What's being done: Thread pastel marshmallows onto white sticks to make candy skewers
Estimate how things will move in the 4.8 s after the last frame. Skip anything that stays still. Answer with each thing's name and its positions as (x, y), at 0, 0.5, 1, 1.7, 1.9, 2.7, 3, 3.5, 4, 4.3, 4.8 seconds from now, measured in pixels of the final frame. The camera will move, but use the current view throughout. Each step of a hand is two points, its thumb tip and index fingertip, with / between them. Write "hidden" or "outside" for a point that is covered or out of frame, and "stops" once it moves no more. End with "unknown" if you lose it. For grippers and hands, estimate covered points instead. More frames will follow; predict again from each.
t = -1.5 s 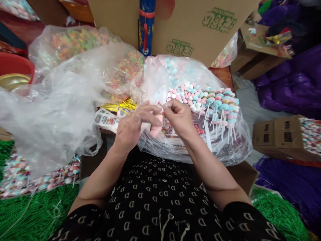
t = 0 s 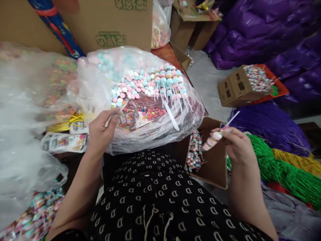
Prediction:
clear printed candy wrapper: hidden hidden hidden (129, 113) (132, 109) (134, 113) (137, 113) (137, 114) (131, 108) (135, 111) (133, 107)
left hand: (118, 116)/(122, 111) (124, 120)/(125, 117) (86, 120)/(91, 118) (129, 117)/(130, 114) (124, 111)/(124, 113) (126, 109)/(124, 118) (133, 113)/(131, 116) (125, 105)/(126, 117) (119, 98)/(123, 111) (124, 105)/(128, 115) (124, 103)/(124, 115)
right hand: (218, 131)/(217, 134) (187, 118)/(183, 116) (140, 117)/(135, 119) (131, 111)/(129, 111) (133, 109)/(138, 108) (137, 104)/(145, 115) (141, 102)/(149, 114) (146, 99)/(149, 115) (163, 118)/(160, 129) (139, 111)/(139, 104) (164, 94)/(159, 92)

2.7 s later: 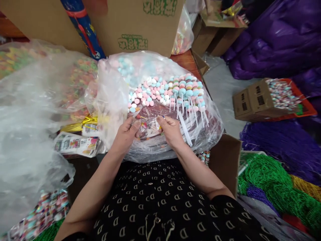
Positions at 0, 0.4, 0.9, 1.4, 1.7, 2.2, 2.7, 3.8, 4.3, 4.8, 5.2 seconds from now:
clear printed candy wrapper: (149, 125) (152, 124) (152, 126) (148, 120) (152, 124) (149, 118) (138, 117) (144, 121) (147, 123) (154, 128) (150, 123)
pink and blue marshmallow skewer: hidden hidden hidden hidden hidden hidden hidden (168, 124) (165, 126) (159, 130) (154, 124)
left hand: (143, 120)/(138, 127) (149, 125)/(145, 126) (143, 117)/(140, 126) (138, 110)/(138, 120) (142, 118)/(143, 125) (143, 115)/(138, 124) (129, 110)/(129, 125) (134, 110)/(131, 121) (137, 113)/(131, 124) (144, 121)/(138, 128) (127, 122)/(137, 99)
right hand: (155, 116)/(160, 126) (159, 114)/(164, 126) (165, 112)/(164, 127) (190, 146)/(181, 153) (157, 125)/(157, 115) (184, 108)/(178, 104) (190, 106)/(187, 107) (191, 131)/(187, 129) (190, 133)/(186, 134) (179, 136)/(178, 136) (175, 134)/(172, 135)

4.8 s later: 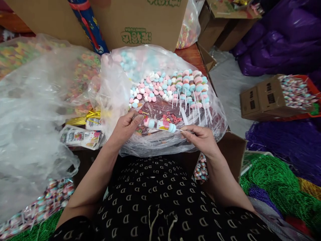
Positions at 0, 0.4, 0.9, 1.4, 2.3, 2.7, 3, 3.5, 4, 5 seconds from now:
clear printed candy wrapper: (154, 123) (150, 118) (144, 116) (143, 111) (145, 103) (143, 109) (141, 106) (138, 111) (149, 116) (73, 117)
pink and blue marshmallow skewer: (160, 125) (155, 119) (149, 120) (146, 114) (147, 107) (145, 111) (142, 107) (138, 111) (148, 118) (73, 118)
left hand: (145, 116)/(139, 123) (127, 114)/(138, 93) (145, 120)/(141, 99) (154, 113)/(154, 119) (156, 118)/(157, 120) (159, 123)/(152, 133) (145, 113)/(150, 112) (154, 116)/(150, 126) (155, 133)/(151, 143) unknown
right hand: (179, 132)/(179, 132) (176, 130)/(173, 131) (168, 134)/(165, 134) (159, 134)/(156, 133) (159, 132)/(155, 135) (160, 128)/(156, 130) (158, 128)/(154, 131) (150, 132)/(154, 143) (150, 122)/(144, 118) (85, 117)/(84, 118)

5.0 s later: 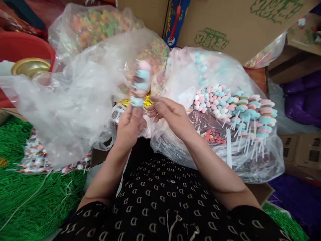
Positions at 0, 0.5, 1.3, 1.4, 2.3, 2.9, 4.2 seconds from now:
clear printed candy wrapper: (146, 101) (112, 88) (157, 93) (159, 95) (192, 112) (194, 104) (204, 119)
pink and blue marshmallow skewer: (145, 103) (112, 90) (156, 95) (158, 96) (192, 113) (193, 105) (203, 120)
gold twist tie: hidden hidden (157, 113) (158, 114) (182, 129) (186, 121) hidden
right hand: (152, 105)/(146, 104) (149, 110)/(147, 111) (164, 116)/(163, 119) (164, 116)/(163, 118) (182, 125)/(180, 127) (187, 122)/(185, 130) (197, 135)/(199, 140)

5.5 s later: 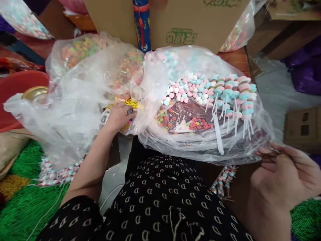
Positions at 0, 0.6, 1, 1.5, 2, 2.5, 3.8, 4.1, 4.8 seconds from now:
left hand: (132, 114)/(131, 112) (134, 114)/(133, 111) (133, 111)/(134, 113) (132, 104)/(131, 99) (135, 116)/(138, 113) (136, 112)/(136, 115) (129, 108)/(131, 108) (131, 108)/(134, 105) (131, 104)/(131, 108)
right hand: (268, 146)/(277, 150) (178, 129)/(168, 127) (145, 122)/(142, 123) (147, 123)/(145, 123) (143, 121)/(139, 121) (148, 116)/(149, 121) (140, 103)/(143, 102) (144, 104)/(142, 105) (143, 105)/(143, 108)

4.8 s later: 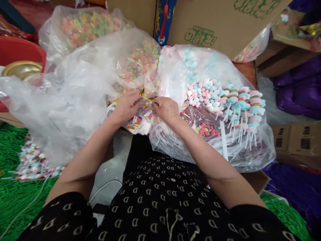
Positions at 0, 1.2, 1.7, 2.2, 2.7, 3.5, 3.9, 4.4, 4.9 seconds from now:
clear printed candy wrapper: (146, 104) (206, 120) (209, 130) (203, 130) (204, 132) (204, 131) (209, 133) (210, 128) (209, 134)
left hand: (142, 101)/(142, 105) (205, 116)/(186, 120) (204, 136)/(198, 128) (201, 129)/(192, 130) (200, 128)/(196, 128) unknown
right hand: (154, 103)/(153, 106) (223, 121)/(210, 126) (229, 121)/(219, 136) (215, 122)/(211, 128) (215, 123)/(210, 128) (216, 128)/(213, 128) (233, 129)/(216, 139) (252, 143)/(235, 130) (214, 139)/(206, 141)

